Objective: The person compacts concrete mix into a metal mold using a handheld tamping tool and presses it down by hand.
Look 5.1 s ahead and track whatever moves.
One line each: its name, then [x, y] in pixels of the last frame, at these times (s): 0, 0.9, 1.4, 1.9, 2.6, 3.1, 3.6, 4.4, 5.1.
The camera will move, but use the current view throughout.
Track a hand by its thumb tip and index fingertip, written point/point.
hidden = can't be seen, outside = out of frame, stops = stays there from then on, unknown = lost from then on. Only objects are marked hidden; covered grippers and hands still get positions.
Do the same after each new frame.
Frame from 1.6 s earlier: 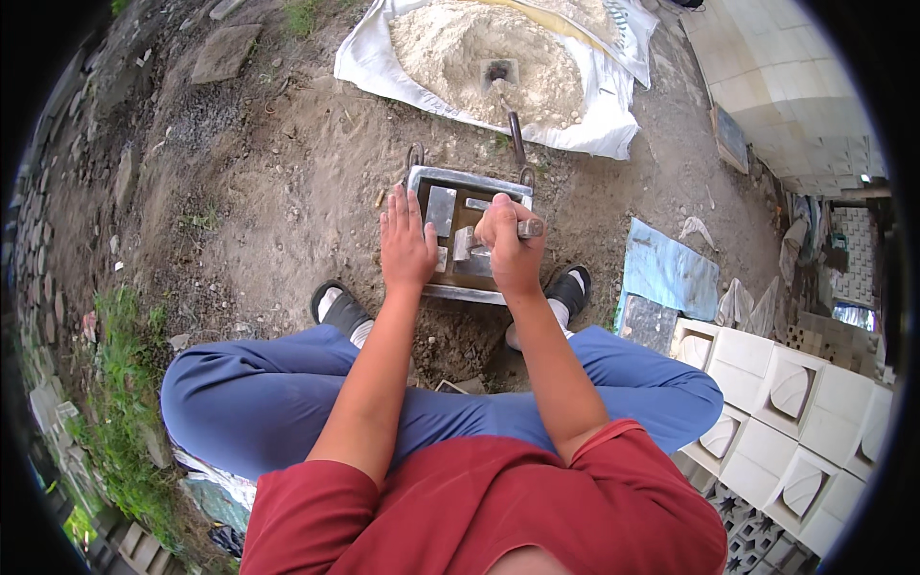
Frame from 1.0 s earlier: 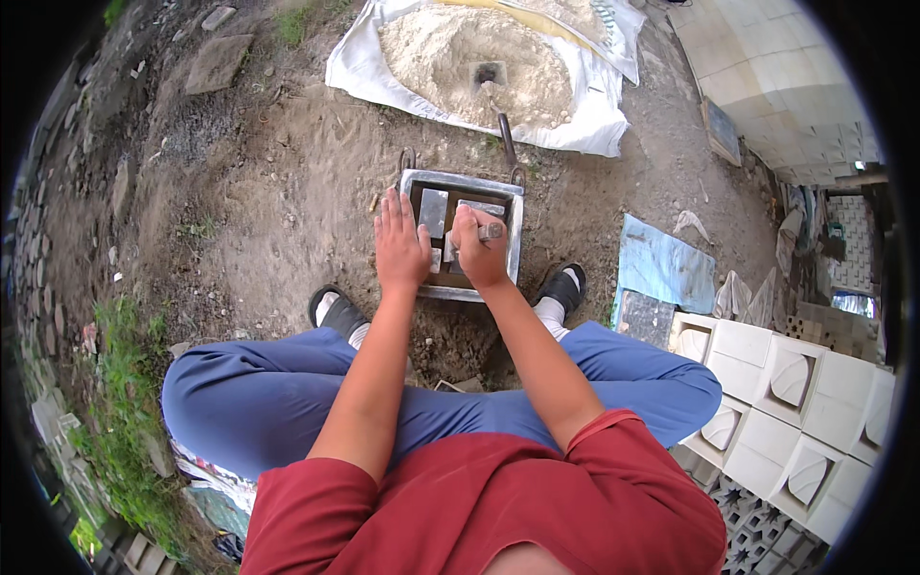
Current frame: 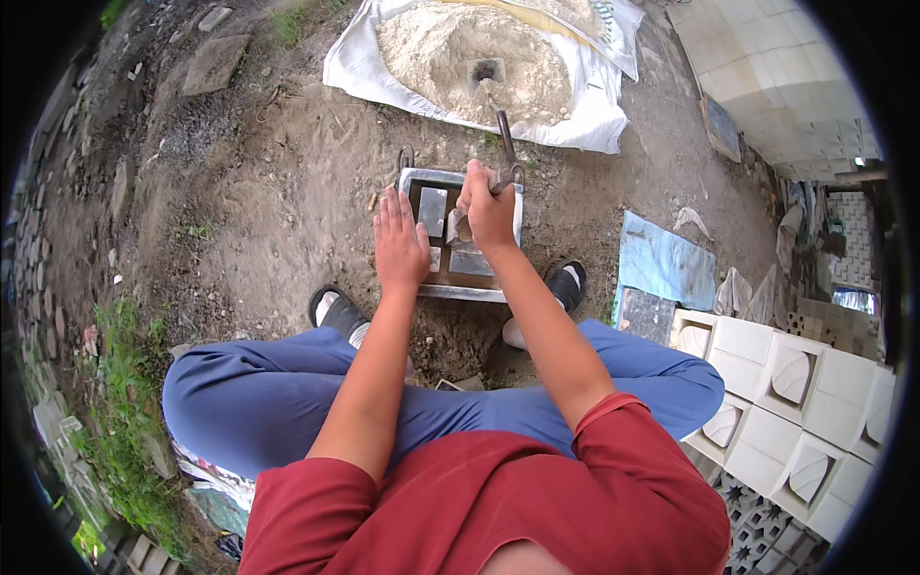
metal tamping tool: [479, 204] [487, 201] [476, 208] [485, 204] [484, 202] [507, 190] [510, 212] [500, 207] [508, 217]
left hand: [420, 225]/[400, 192] [425, 226]/[400, 196] [407, 213]/[395, 212] [409, 218]/[399, 220] [410, 217]/[399, 225] stops
right hand: [474, 164]/[477, 199] [488, 155]/[479, 191] [469, 167]/[465, 200] [484, 159]/[483, 195] [491, 148]/[488, 186] [533, 149]/[528, 191] [556, 202]/[523, 219] [532, 197]/[512, 216] [528, 218]/[515, 223]

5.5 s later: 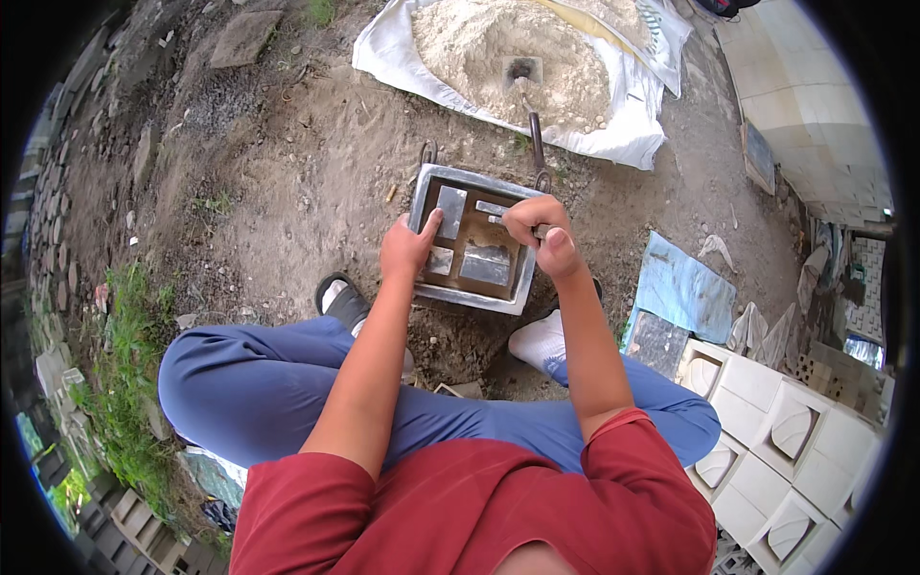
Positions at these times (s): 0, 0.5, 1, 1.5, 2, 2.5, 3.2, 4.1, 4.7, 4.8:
metal tamping tool: [528, 226] [528, 226] [529, 229] [528, 233] [524, 229] [515, 229] [516, 219] [492, 223] [499, 221] [500, 224]
right hand: [560, 234]/[542, 237] [564, 233]/[544, 236] [562, 240]/[541, 240] [551, 246]/[539, 240] [542, 236]/[531, 234] [539, 239]/[527, 237] [544, 218]/[523, 227] [509, 219]/[504, 229] [526, 226]/[514, 228] [524, 234]/[512, 233]

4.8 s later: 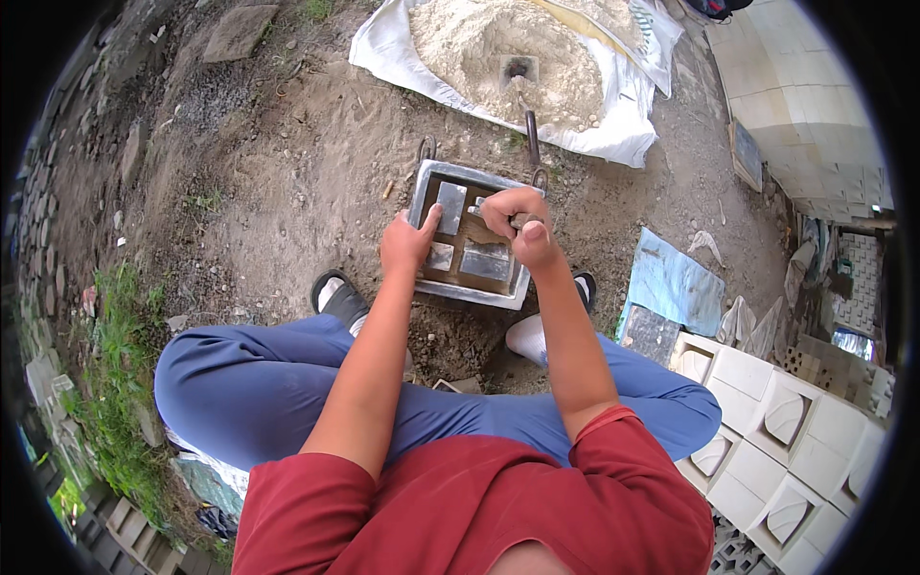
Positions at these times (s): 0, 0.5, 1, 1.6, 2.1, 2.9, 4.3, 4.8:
metal tamping tool: [507, 217] [517, 220] [517, 226] [521, 227] [516, 222] [570, 213] [552, 211] [558, 210]
right hand: [535, 226]/[517, 227] [547, 223]/[524, 229] [521, 206]/[528, 231] [529, 210]/[535, 235] [525, 213]/[530, 234] [627, 162]/[605, 203] [552, 179]/[558, 212] [562, 163]/[570, 199]

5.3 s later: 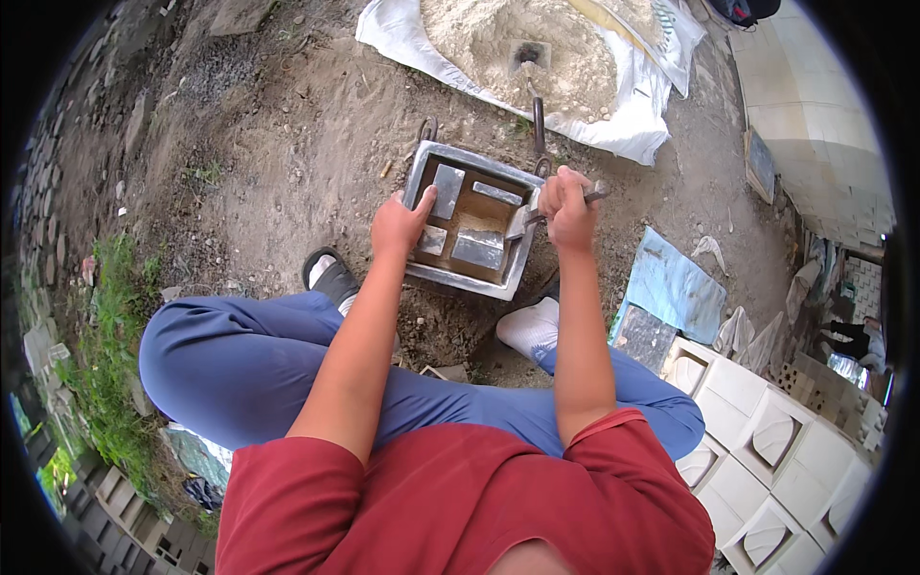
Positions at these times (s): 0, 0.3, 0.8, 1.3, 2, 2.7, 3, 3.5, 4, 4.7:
metal tamping tool: [552, 210] [559, 203] [546, 206] [556, 211] [507, 218] [504, 218] [504, 214] [504, 218] [492, 217] [501, 187]
right hand: [564, 166]/[564, 200] [574, 163]/[574, 198] [550, 170]/[556, 204] [587, 172]/[581, 212] [532, 181]/[515, 217] [504, 194]/[507, 223] [506, 195]/[510, 223] [496, 203]/[495, 214] [488, 197]/[494, 220] [521, 157]/[513, 188]

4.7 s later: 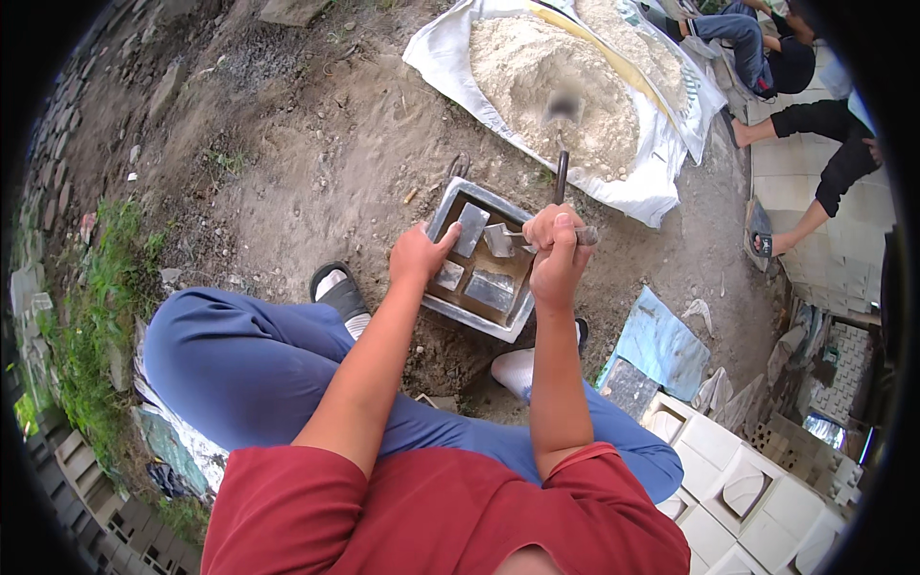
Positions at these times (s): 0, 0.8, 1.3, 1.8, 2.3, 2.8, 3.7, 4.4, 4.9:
metal tamping tool: [535, 239] [523, 225] [526, 227] [533, 236] [516, 238] [523, 225] [542, 241] [509, 253] [525, 269]
left hand: [458, 226]/[425, 231] [460, 229]/[435, 236] [459, 227]/[431, 236] [462, 227]/[432, 235] [463, 226]/[433, 236] [459, 226]/[427, 234] [460, 227]/[431, 237] [459, 225]/[432, 234] [434, 215]/[435, 228]
right hand: [559, 214]/[545, 241] [540, 197]/[523, 223] [545, 194]/[528, 221] [557, 206]/[535, 235] [524, 207]/[509, 229] [524, 182]/[528, 222] [558, 202]/[555, 238] [515, 213]/[513, 248] [576, 267]/[554, 284]

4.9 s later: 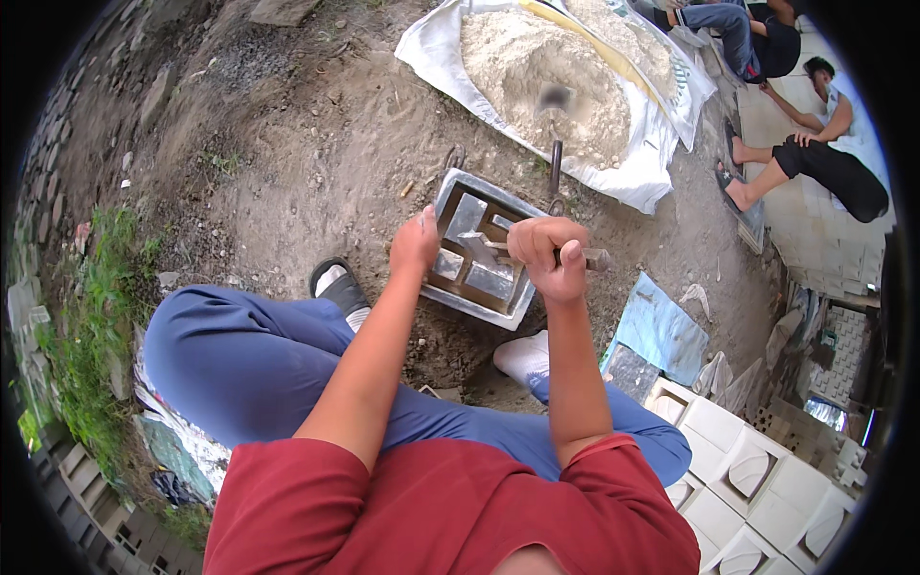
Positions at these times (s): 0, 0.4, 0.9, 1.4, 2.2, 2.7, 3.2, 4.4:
metal tamping tool: [523, 252] [495, 247] [481, 243] [474, 233] [474, 231] [467, 231] [484, 245] [520, 254]
left hand: [428, 207]/[429, 220] [420, 225]/[422, 238] stops
right hand: [574, 246]/[552, 266] [556, 260]/[513, 248] [523, 242]/[496, 250] [511, 222]/[495, 242] [506, 224]/[491, 241] [497, 221]/[490, 239] [520, 241]/[506, 253] [546, 257]/[537, 261]

